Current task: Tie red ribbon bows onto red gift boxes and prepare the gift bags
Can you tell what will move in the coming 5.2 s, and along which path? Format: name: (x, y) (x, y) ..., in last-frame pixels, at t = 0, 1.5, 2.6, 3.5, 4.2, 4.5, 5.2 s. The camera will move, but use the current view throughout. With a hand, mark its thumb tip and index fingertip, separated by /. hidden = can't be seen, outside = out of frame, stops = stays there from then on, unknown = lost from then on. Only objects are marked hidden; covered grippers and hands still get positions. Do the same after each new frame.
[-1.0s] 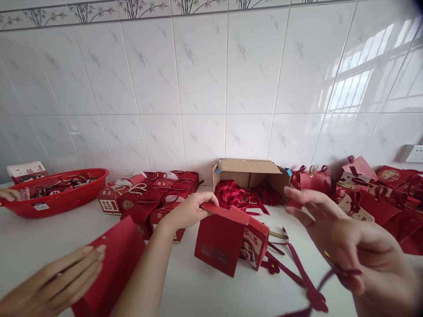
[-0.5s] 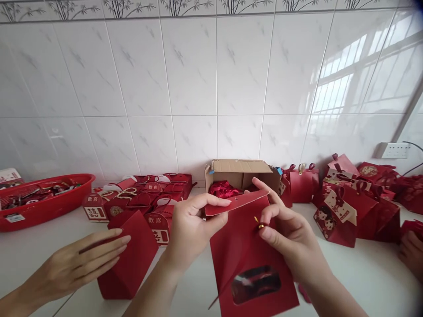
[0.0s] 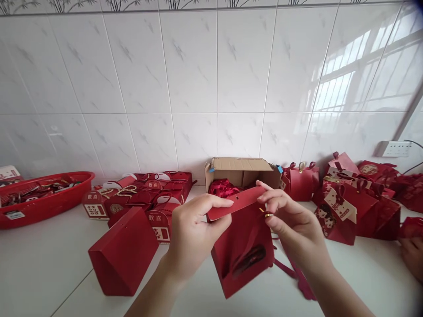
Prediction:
red gift box with window: (241, 242) (258, 220) (272, 249) (273, 248) (261, 273) (262, 275) (263, 285)
dark red ribbon strap with gold pin: (243, 242) hidden (266, 244) (265, 220) (253, 250) (253, 254) (256, 264)
left hand: (221, 211)/(231, 207) (240, 210)/(233, 229) (236, 224)/(247, 226) (216, 207)/(209, 206) (242, 230)/(249, 233) (247, 239)/(253, 240) (250, 245)/(255, 245)
right hand: (266, 217)/(268, 218) (245, 241)/(232, 245) (272, 222)/(272, 225) (273, 229)/(290, 230) (263, 267)/(283, 262) (260, 263)/(280, 258) (258, 268)/(276, 257)

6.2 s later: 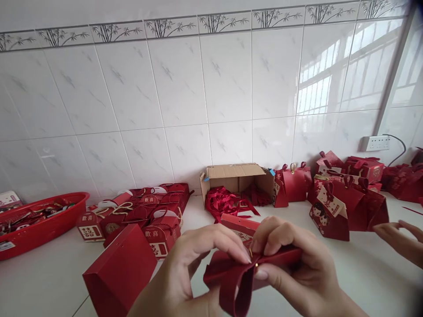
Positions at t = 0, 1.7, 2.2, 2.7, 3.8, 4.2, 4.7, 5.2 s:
red gift box with window: (254, 267) (271, 198) (317, 210) (302, 208) stops
dark red ribbon strap with gold pin: (236, 286) (245, 156) (322, 184) (313, 186) stops
red gift box with cartoon couple: (239, 229) (239, 229) (239, 229) (238, 241) (223, 234) (219, 246) (226, 243) (170, 224)
left hand: (249, 291)/(249, 274) (199, 211)/(159, 170) unknown
right hand: (254, 271)/(271, 262) (275, 210)/(280, 194) (315, 211)/(331, 209) unknown

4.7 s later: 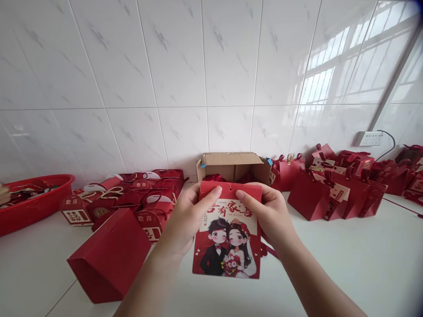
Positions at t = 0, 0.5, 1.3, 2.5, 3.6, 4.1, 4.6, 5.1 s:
red gift box with cartoon couple: (229, 230) (164, 209) (178, 212) (214, 197) (214, 197) (218, 214) (228, 228) (226, 213)
dark red ribbon strap with gold pin: hidden (226, 220) (225, 219) (274, 279) (263, 269) (276, 245) (290, 233) (318, 221)
left hand: (223, 185)/(225, 188) (163, 173)/(155, 178) (180, 178)/(175, 180) (247, 244)/(261, 237) (237, 217)/(243, 224) (214, 209)/(203, 189) (217, 203)/(212, 182) (218, 192)/(207, 172)
right hand: (237, 193)/(235, 193) (292, 170)/(284, 169) (232, 229)/(235, 225) (272, 259)/(263, 271) (254, 225)/(249, 237) (254, 197)/(254, 199) (261, 191)/(262, 193) (269, 187)/(272, 187)

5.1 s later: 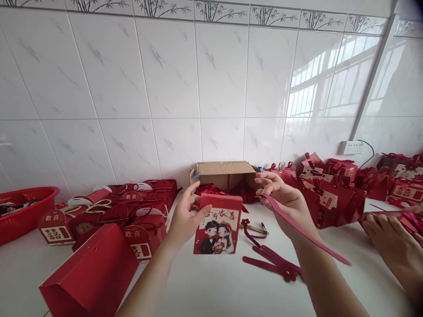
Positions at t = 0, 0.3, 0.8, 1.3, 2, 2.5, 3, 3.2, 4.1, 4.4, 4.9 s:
red gift box with cartoon couple: (218, 225) (229, 225) (227, 229) (226, 232) (224, 245) (229, 239) (238, 229) (240, 228) (234, 223) (230, 221) (226, 228)
dark red ribbon strap with gold pin: (304, 231) (280, 267) (250, 267) (250, 270) (201, 217) (217, 234) (219, 234) (220, 237) (236, 258) (230, 255) (242, 272)
left hand: (212, 203)/(201, 183) (214, 201)/(189, 177) (217, 207)/(216, 206) (221, 211)/(226, 210) (208, 216)/(179, 192) (209, 224)/(225, 218) (220, 227)/(230, 219) (223, 230)/(234, 224) (216, 244)/(242, 245) (214, 240)/(234, 231) (213, 251)/(229, 223)
right hand: (260, 198)/(263, 198) (243, 206)/(245, 211) (234, 210)/(235, 214) (236, 211)/(234, 215) (223, 233)/(235, 228) (230, 244)/(243, 245) (235, 237)/(246, 242) (235, 236)/(246, 242) (239, 231)/(247, 241) (239, 230)/(244, 246) (246, 243)/(255, 258)

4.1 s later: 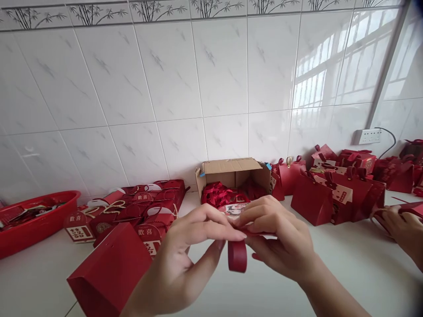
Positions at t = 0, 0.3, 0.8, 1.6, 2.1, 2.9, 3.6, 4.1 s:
red gift box with cartoon couple: (237, 220) (232, 219) (228, 225) (233, 235) (233, 234) hidden (305, 203) (305, 203)
dark red ribbon strap with gold pin: (237, 254) (233, 251) (243, 268) (239, 220) (238, 216) hidden hidden (305, 185)
plain red gift box: (110, 271) (110, 271) (110, 271) (110, 271) (110, 271) (110, 271) (112, 276) (177, 268)
left hand: (221, 241)/(245, 242) (219, 237)/(236, 228) (218, 248)/(230, 220) (224, 221)/(221, 202) (223, 218)/(220, 201) (188, 204)/(172, 178) (124, 238)/(112, 232) (170, 235)/(171, 196)
right hand: (242, 228)/(250, 238) (242, 227)/(247, 243) (249, 240)/(257, 255) (236, 225)/(255, 225) (235, 221)/(253, 224) unknown

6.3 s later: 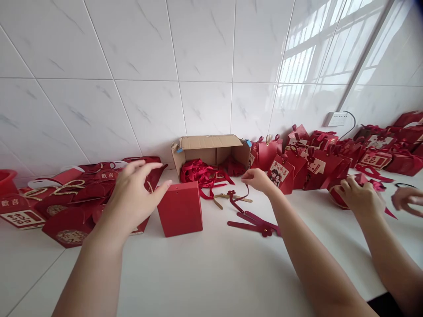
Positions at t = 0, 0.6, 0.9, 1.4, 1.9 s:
dark red ribbon strap with gold pin: (239, 195) (212, 190) (212, 191) (206, 203) (207, 207)
left hand: (169, 179)/(163, 167) (204, 194)/(206, 190) (204, 192)/(212, 189) (206, 190)/(221, 198) (209, 198)/(211, 208)
right hand: (253, 170)/(257, 179) (216, 194)/(215, 188) (215, 198)/(211, 181) (215, 206)/(207, 191) (212, 209)/(207, 199)

